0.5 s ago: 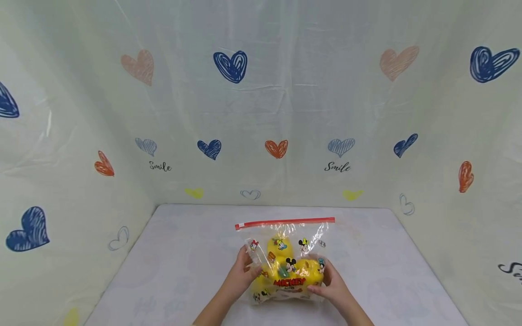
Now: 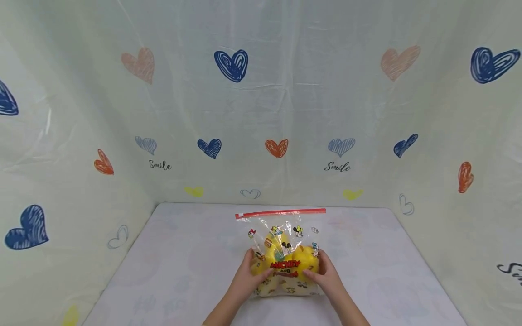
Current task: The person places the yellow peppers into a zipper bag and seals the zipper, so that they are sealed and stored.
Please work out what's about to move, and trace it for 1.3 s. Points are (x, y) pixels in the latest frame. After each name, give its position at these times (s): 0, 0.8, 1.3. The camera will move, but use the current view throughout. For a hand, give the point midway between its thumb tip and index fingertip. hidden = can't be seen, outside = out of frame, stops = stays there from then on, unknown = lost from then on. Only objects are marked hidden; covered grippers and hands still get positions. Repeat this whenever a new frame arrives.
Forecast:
left hand: (261, 259) (257, 263) (250, 269)

